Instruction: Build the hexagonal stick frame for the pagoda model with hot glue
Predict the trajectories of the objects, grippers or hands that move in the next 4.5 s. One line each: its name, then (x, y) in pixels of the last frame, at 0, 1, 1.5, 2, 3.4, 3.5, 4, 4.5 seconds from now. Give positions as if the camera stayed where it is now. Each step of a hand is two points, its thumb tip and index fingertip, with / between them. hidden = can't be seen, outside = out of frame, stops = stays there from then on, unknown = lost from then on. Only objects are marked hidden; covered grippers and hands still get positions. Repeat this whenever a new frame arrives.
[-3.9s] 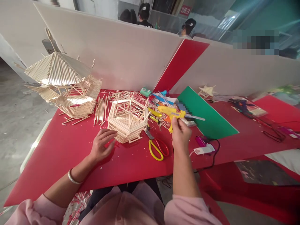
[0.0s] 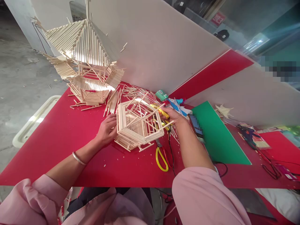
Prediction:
yellow hot glue gun: (162, 111) (158, 112) (153, 105) (145, 95) (156, 97) (154, 100) (150, 112) (158, 113)
hexagonal stick frame: (139, 125) (138, 124) (138, 124) (139, 123) (136, 124) (132, 128) (133, 133) (133, 134)
left hand: (119, 124)/(121, 129) (118, 124)/(121, 129) (119, 124)/(120, 130) (117, 122)/(119, 127) (118, 124)/(120, 123) (115, 122)/(116, 123) (117, 122)/(118, 116) (118, 122)/(119, 115)
right hand: (157, 107)/(158, 110) (153, 108)/(151, 109) unknown

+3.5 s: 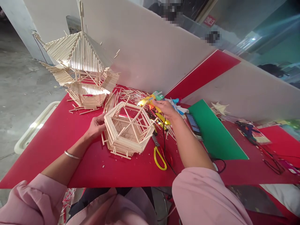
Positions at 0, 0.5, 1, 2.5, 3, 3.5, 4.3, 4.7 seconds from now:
yellow hot glue gun: (149, 101) (146, 112) (154, 113) hidden (152, 118) hidden hidden hidden
left hand: (112, 124)/(113, 125) (114, 124)/(115, 118) stops
right hand: (151, 101)/(151, 106) (142, 109)/(145, 113) (155, 112)/(155, 115) unknown

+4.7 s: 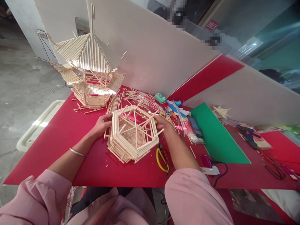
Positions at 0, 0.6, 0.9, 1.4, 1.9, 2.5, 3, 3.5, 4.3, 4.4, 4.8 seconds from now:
yellow hot glue gun: hidden (150, 98) (148, 98) (148, 98) (151, 98) (151, 98) (153, 99) (148, 98) (156, 99) stops
left hand: (119, 123)/(120, 117) (116, 124)/(121, 118) (116, 124)/(121, 118) (116, 124)/(122, 119) (116, 124)/(121, 119) (116, 124)/(121, 119) (115, 125)/(121, 120) (112, 123)/(118, 121) (132, 103)/(133, 107) unknown
right hand: (147, 111)/(144, 112) (153, 98)/(153, 103) (151, 99)/(150, 103) (150, 98)/(150, 102) (154, 100)/(153, 104) (154, 99)/(154, 104) (156, 100)/(156, 104) (151, 98)/(151, 103) (160, 99)/(156, 103) stops

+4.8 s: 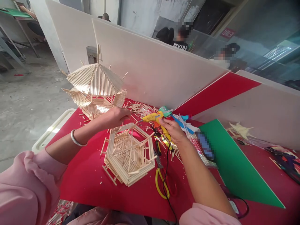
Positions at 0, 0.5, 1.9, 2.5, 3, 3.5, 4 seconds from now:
yellow hot glue gun: (155, 118) (155, 118) (160, 187) (158, 208) (144, 205) (156, 206) (143, 205)
left hand: (127, 117)/(127, 122) (113, 120)/(108, 127) (108, 169)/(111, 151) (140, 193)/(140, 170) (110, 189)/(115, 186) (112, 177)/(114, 174) (114, 179)/(117, 174)
right hand: (158, 119)/(156, 122) (158, 120)/(157, 122) (162, 199)/(151, 181) (157, 222)/(157, 210) (140, 217)/(142, 208) (152, 210)/(158, 207) (143, 218)/(147, 208)

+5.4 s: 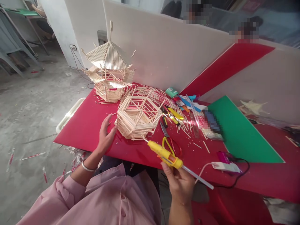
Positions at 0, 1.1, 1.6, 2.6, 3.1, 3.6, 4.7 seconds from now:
yellow hot glue gun: (166, 156) (139, 154) (129, 155) (190, 152) (160, 157) (141, 146) (182, 152)
hexagonal stick frame: (138, 116) (144, 124) (145, 124) (145, 116) stops
left hand: (116, 125)/(113, 116) (128, 148)/(131, 140) (121, 124)/(123, 121) (120, 131)/(118, 134) (126, 134)/(128, 135) (124, 132)/(125, 132) (123, 133)/(125, 133)
right hand: (163, 163)/(165, 156) (147, 163)/(148, 154) (139, 163)/(139, 153) (185, 158)/(187, 155) (159, 163)/(162, 158) (146, 153)/(146, 144) (181, 157)/(180, 157)

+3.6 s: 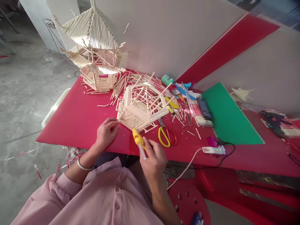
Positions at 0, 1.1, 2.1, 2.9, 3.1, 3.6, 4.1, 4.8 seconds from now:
yellow hot glue gun: (139, 139) (180, 141) (169, 132) (172, 131) (172, 131) (169, 131) (185, 129) (188, 131)
hexagonal stick frame: (142, 107) (142, 107) (142, 107) (133, 109) (129, 111) (125, 112) stops
left hand: (118, 125)/(120, 125) (118, 126)/(120, 126) (118, 123)/(119, 123) (115, 112)/(114, 110) (115, 110)/(111, 108) (108, 118)/(102, 109) unknown
right hand: (143, 146)/(143, 137) (178, 146)/(176, 146) (169, 140)/(173, 132) (147, 125)/(146, 120) (138, 136)/(141, 124) (170, 140)/(173, 129) (188, 136)/(189, 130) (164, 133)/(164, 125)

